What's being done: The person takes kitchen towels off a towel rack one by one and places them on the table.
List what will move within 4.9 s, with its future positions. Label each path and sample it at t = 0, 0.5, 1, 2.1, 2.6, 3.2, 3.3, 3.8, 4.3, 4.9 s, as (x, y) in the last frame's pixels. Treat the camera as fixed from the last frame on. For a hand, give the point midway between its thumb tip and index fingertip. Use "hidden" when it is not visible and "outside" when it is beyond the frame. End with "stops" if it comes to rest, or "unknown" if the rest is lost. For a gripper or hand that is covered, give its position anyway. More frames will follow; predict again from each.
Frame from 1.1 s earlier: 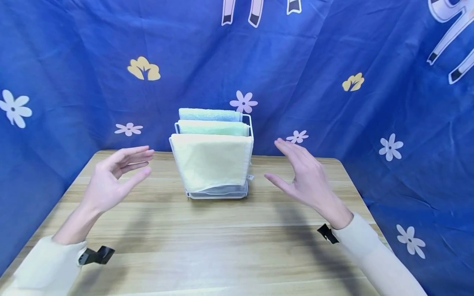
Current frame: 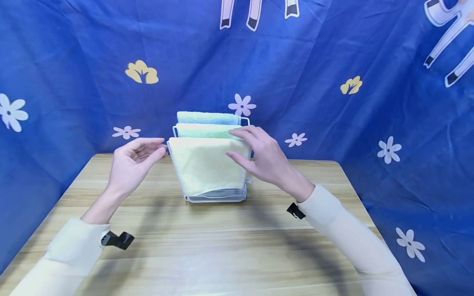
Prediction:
pale yellow towel: (210, 164) (210, 164) (210, 164) (211, 162) (213, 158) (217, 151) (219, 148) (227, 141) (237, 131) (246, 121)
right hand: (216, 143) (205, 142) (199, 144) (202, 141) (205, 136) (213, 127) (215, 124) (226, 116) (240, 107) (258, 97)

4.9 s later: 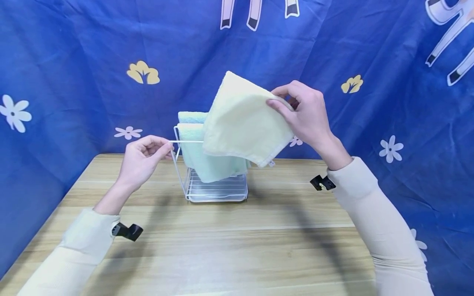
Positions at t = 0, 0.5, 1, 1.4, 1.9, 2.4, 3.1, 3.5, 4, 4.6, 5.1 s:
pale yellow towel: (247, 122) (261, 114) (285, 121) (297, 127) (301, 148) (298, 171) (291, 191) (287, 200) (283, 195) (281, 189) (279, 187)
right hand: (258, 97) (277, 90) (295, 93) (309, 101) (304, 127) (296, 154) (286, 175) (281, 183) (276, 178) (271, 168) (269, 165)

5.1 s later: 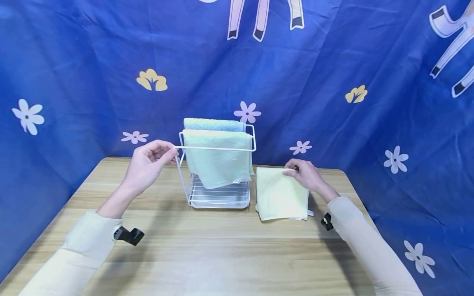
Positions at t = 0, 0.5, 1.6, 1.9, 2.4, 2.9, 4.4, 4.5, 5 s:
right hand: (272, 172) (267, 171) (266, 170) (267, 164) (262, 145) (254, 132) (213, 132) (212, 132) (205, 135)

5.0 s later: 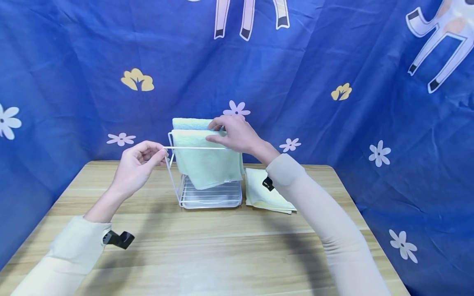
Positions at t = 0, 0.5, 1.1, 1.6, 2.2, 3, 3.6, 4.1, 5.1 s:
mint green towel: (208, 159) (208, 158) (209, 158) (209, 155) (210, 147) (213, 137) (219, 126) (223, 117) (244, 100)
right hand: (194, 134) (192, 136) (194, 135) (196, 132) (198, 124) (208, 113) (221, 101) (232, 95) (259, 80)

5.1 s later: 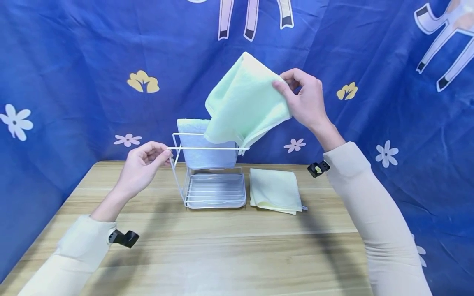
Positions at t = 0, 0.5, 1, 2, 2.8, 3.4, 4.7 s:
mint green towel: (247, 100) (262, 98) (281, 115) (304, 148) (282, 186) (257, 216) (215, 267)
right hand: (263, 80) (278, 73) (291, 86) (307, 124) (280, 166) (252, 196) (204, 243)

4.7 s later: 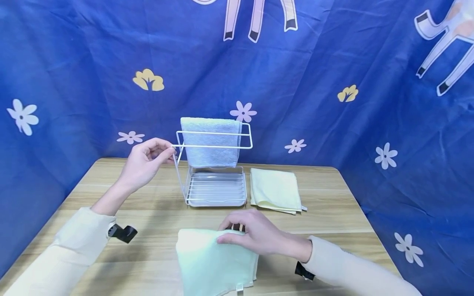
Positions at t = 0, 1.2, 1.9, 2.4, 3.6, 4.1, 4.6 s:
mint green towel: (217, 262) (214, 251) (209, 259) stops
right hand: (206, 239) (201, 217) (198, 227) (198, 225) (204, 203) (200, 166) (199, 131)

